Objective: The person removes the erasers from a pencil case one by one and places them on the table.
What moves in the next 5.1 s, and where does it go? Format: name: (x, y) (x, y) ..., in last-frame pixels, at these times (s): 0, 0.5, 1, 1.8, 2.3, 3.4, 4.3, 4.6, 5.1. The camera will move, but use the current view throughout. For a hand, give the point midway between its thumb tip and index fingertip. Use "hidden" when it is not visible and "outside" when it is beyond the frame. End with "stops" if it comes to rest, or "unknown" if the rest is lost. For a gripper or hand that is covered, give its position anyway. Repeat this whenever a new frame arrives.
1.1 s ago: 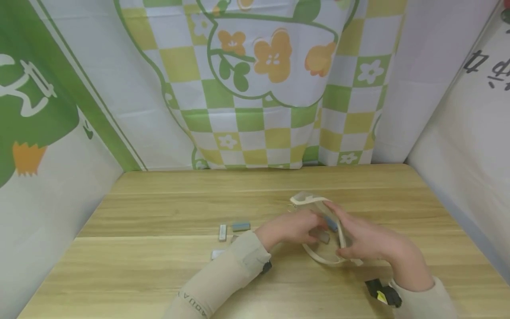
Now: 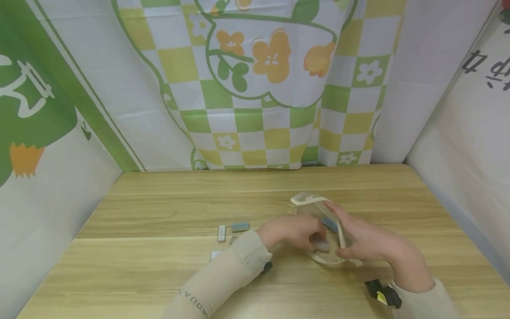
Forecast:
pale grey eraser: (320, 245) (321, 246) (319, 244) (316, 240) (312, 240) (299, 240) (282, 229) (276, 228) (268, 228)
left hand: (308, 243) (309, 244) (307, 242) (305, 236) (300, 237) (291, 238) (274, 227) (267, 226) (261, 227)

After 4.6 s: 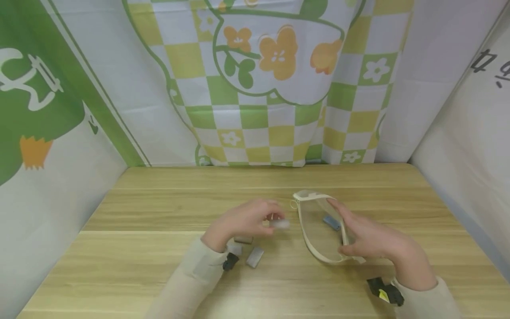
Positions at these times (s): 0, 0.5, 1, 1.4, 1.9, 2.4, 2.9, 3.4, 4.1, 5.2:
pale grey eraser: (280, 224) (272, 225) (268, 226) (265, 226) (263, 227) (263, 228) stops
left hand: (271, 223) (264, 223) (260, 224) (258, 224) (255, 224) (256, 225) (256, 227) (257, 229) (257, 229) (260, 217)

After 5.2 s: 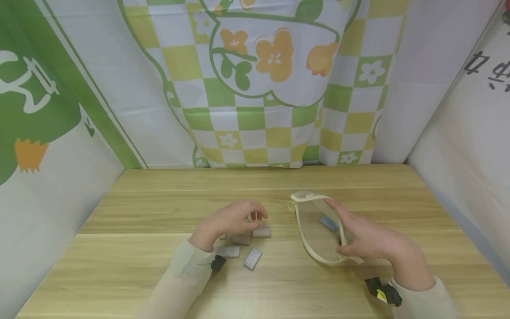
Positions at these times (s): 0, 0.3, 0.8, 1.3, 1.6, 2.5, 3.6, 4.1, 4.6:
left hand: (258, 219) (262, 218) (272, 220) (286, 223) (291, 224) (307, 228) (320, 232) stops

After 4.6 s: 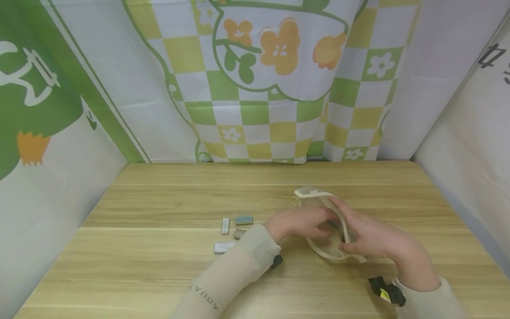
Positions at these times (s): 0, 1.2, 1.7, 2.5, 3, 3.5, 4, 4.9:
blue eraser: (334, 224) (332, 228) (329, 233) (325, 239) (327, 241) (326, 242) (323, 245) (318, 245)
left hand: (325, 228) (324, 228) (322, 235) (319, 241) (321, 242) (319, 241) (317, 243) (311, 244)

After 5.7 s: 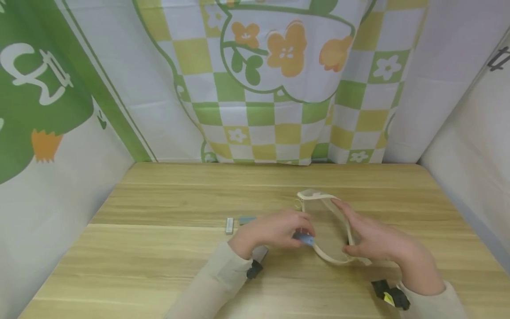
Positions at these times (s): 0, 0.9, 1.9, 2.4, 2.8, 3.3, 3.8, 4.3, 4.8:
blue eraser: (305, 238) (290, 232) (277, 232) (273, 233) (272, 235) (276, 242) stops
left hand: (300, 237) (285, 230) (273, 230) (269, 233) (270, 235) (272, 241) (274, 243) (274, 242) (280, 237)

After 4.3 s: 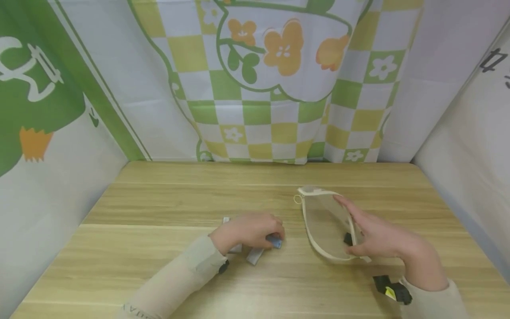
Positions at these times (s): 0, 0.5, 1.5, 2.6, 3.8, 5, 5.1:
black eraser: (348, 239) (348, 239) (348, 239) (344, 238) (342, 246) (336, 256) (336, 255)
left hand: (271, 242) (276, 236) (303, 226) (334, 235) (330, 246) (325, 251) (326, 251)

